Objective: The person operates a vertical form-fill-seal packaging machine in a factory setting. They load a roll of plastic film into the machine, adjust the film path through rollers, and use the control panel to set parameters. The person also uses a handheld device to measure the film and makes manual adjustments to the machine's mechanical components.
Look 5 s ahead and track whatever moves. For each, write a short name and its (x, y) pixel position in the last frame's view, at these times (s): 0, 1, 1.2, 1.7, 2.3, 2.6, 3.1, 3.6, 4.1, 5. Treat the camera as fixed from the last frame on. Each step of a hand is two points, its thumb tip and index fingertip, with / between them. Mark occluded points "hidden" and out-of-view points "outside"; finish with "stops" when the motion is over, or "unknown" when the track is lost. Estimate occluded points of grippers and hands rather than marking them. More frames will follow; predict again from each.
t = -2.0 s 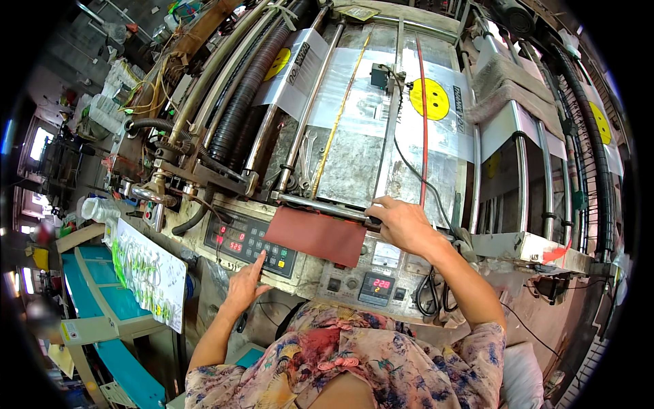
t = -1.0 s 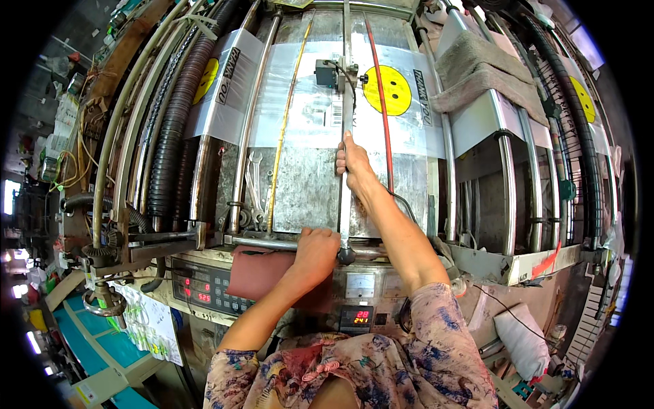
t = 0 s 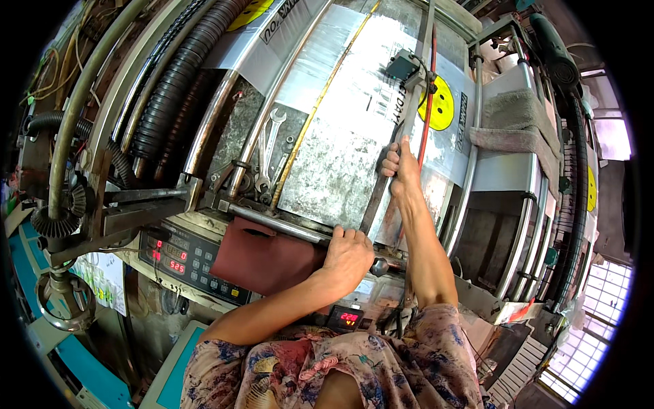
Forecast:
flat metal sensor bar: (408, 123) (423, 131) (424, 131) (424, 131) (426, 129) (426, 129) (425, 126) (425, 125) (424, 142) (429, 140)
dark teal photo sensor: (402, 66) (416, 77) (417, 78) (416, 77) (419, 76) (419, 77) (421, 76) (420, 75) (420, 78) (430, 84)
black clamp knob: (379, 267) (398, 271) (399, 270) (399, 271) (398, 274) (399, 274) (395, 271) (396, 271) (398, 274) (401, 274)
left hand: (356, 255)/(359, 245) (377, 261)/(373, 253) (377, 261)/(373, 253) (375, 261)/(373, 252) (371, 260)/(371, 255) (372, 262)/(371, 256) (373, 267)/(365, 255) (377, 269)/(367, 255) (377, 269)/(369, 256) (379, 273)/(375, 254)
right hand: (406, 136)/(394, 148) (425, 145)/(413, 156) (425, 145)/(413, 156) (426, 145)/(414, 157) (423, 146)/(411, 157) (423, 146)/(412, 157) (425, 128)/(413, 137) stops

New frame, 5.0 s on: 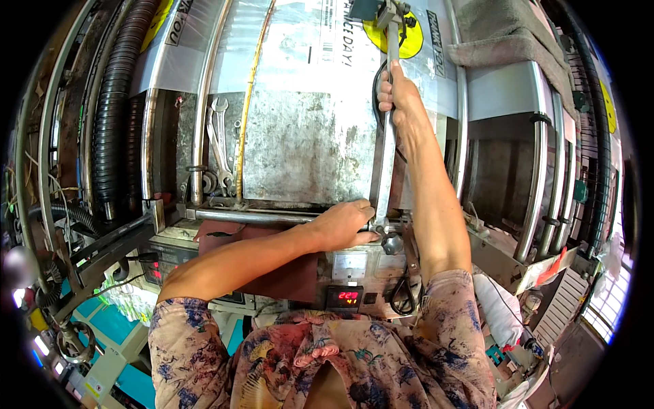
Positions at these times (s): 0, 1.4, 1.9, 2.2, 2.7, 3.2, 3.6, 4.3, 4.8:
dark teal photo sensor: (366, 8) (359, 10) (359, 10) (359, 10) (367, 9) (364, 13) (361, 18) (364, 25) (363, 27)
left hand: (374, 241)/(366, 220) (348, 237)/(355, 212) (333, 223)/(338, 200) (343, 140)/(345, 113) (361, 9)/outside (384, 19)/(381, 1) (378, 22)/(377, 1) (384, 29)/(385, 1) (375, 30)/(377, 3)
right hand: (394, 62)/(382, 78) (383, 251)/(403, 228) (394, 243)/(401, 234) (393, 215)/(403, 195) (415, 12)/(408, 38) (402, 22)/(405, 23) (401, 28)/(403, 26) (404, 22)/(400, 31) (406, 25)/(400, 36)

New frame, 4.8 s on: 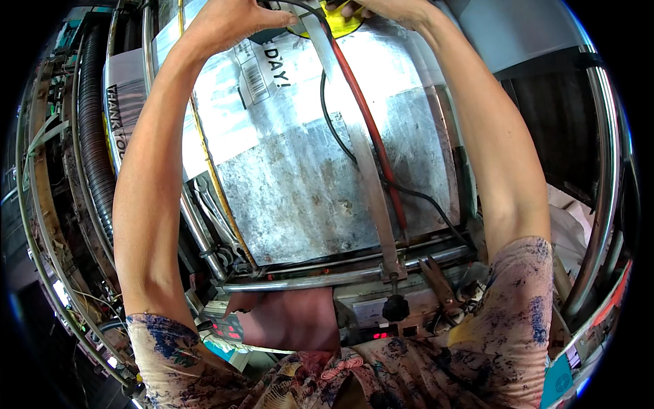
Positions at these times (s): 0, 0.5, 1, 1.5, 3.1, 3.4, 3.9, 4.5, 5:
left hand: (289, 22)/outside (293, 19)/outside (298, 19)/outside (338, 294)/(372, 284) (284, 335)/(271, 324) (284, 335)/(271, 323) unknown
right hand: outside/(334, 4) outside/(336, 5) outside/(339, 4) outside unknown

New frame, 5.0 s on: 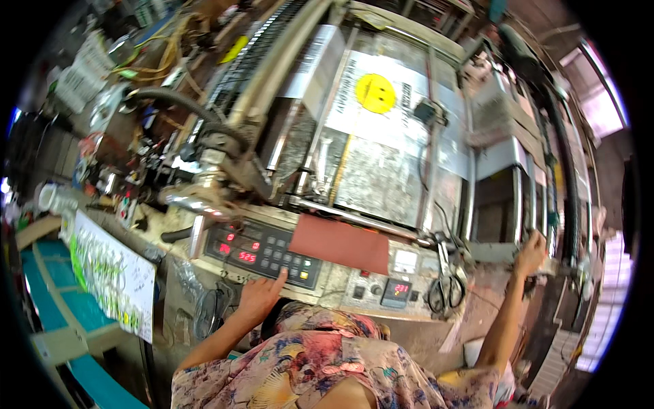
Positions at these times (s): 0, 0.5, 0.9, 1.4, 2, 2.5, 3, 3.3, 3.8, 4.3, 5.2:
left hand: (277, 296)/(282, 271) (277, 297)/(282, 271) (274, 298)/(281, 270) (274, 297)/(281, 270) (274, 297)/(281, 269) (275, 297)/(285, 268) (277, 305)/(278, 277) (271, 301)/(270, 274) (236, 318)/(224, 295) (131, 222)/(125, 209) (139, 187)/(138, 189)
right hand: (536, 230)/(534, 228) (536, 228)/(534, 228) (536, 229)/(532, 228) (536, 228)/(532, 228) (536, 228)/(532, 228) (536, 227)/(533, 227) (538, 226)/(536, 227) (540, 224)/(537, 226) (542, 220)/(542, 221) (495, 261)/(497, 258) (376, 333)/(373, 334)

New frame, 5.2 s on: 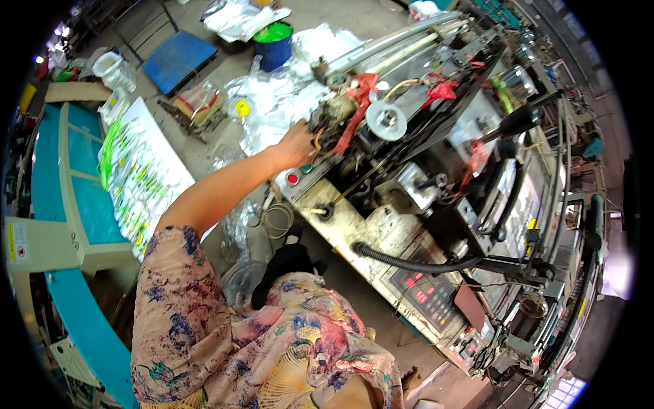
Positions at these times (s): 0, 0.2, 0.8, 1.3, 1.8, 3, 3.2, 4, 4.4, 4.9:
red and green rubber flap: (470, 306) (470, 306) (470, 306) (470, 306) (470, 306) (470, 306) (470, 306) (470, 306) (470, 306) (487, 291)
left hand: (316, 153)/(312, 153) (323, 153)/(326, 149) (310, 168)/(328, 161) (354, 82)/(356, 75) (384, 60)/(385, 62) (228, 204)/(230, 198) (260, 251)/(258, 248) (404, 338)/(423, 330) (419, 336)/(429, 324) (404, 326)/(421, 303)
right hand: (414, 369)/(410, 369) (404, 370)/(401, 369) (357, 364)/(354, 362) (334, 367)/(336, 367) (296, 384)/(298, 385) (344, 356)/(341, 356) (347, 366)/(343, 366) (355, 382)/(351, 381) (455, 339)/(451, 333) (479, 304)/(479, 294)

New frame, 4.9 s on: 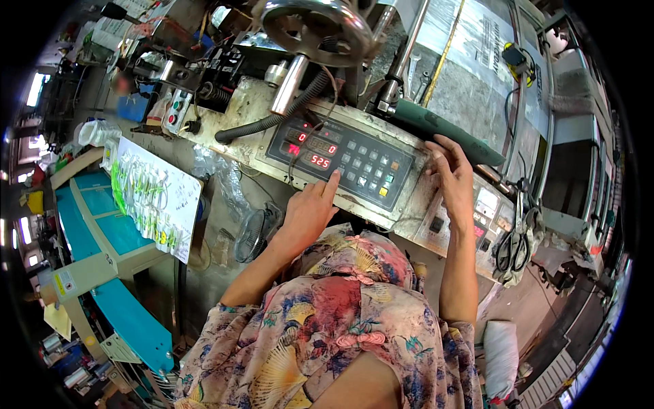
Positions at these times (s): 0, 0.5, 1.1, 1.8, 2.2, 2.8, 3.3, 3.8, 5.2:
red and green rubber flap: (448, 131) (450, 127) (450, 127) (450, 128) (451, 128) (449, 125) (450, 125) (454, 127) (463, 140)
left hand: (334, 211)/(336, 173) (332, 209)/(344, 172) (331, 204)/(343, 159) (331, 210)/(338, 174) (332, 212)/(340, 180) (338, 209)/(347, 160) (333, 213)/(343, 177) (333, 211)/(342, 175) (344, 213)/(360, 177)
right hand: (437, 152)/(435, 139) (441, 140)/(435, 133) (440, 140)/(434, 134) (441, 141)/(434, 135) (442, 139)/(437, 133) (442, 138)/(438, 131) (441, 138)/(438, 132) (441, 139)/(437, 132) (436, 138)/(432, 131)

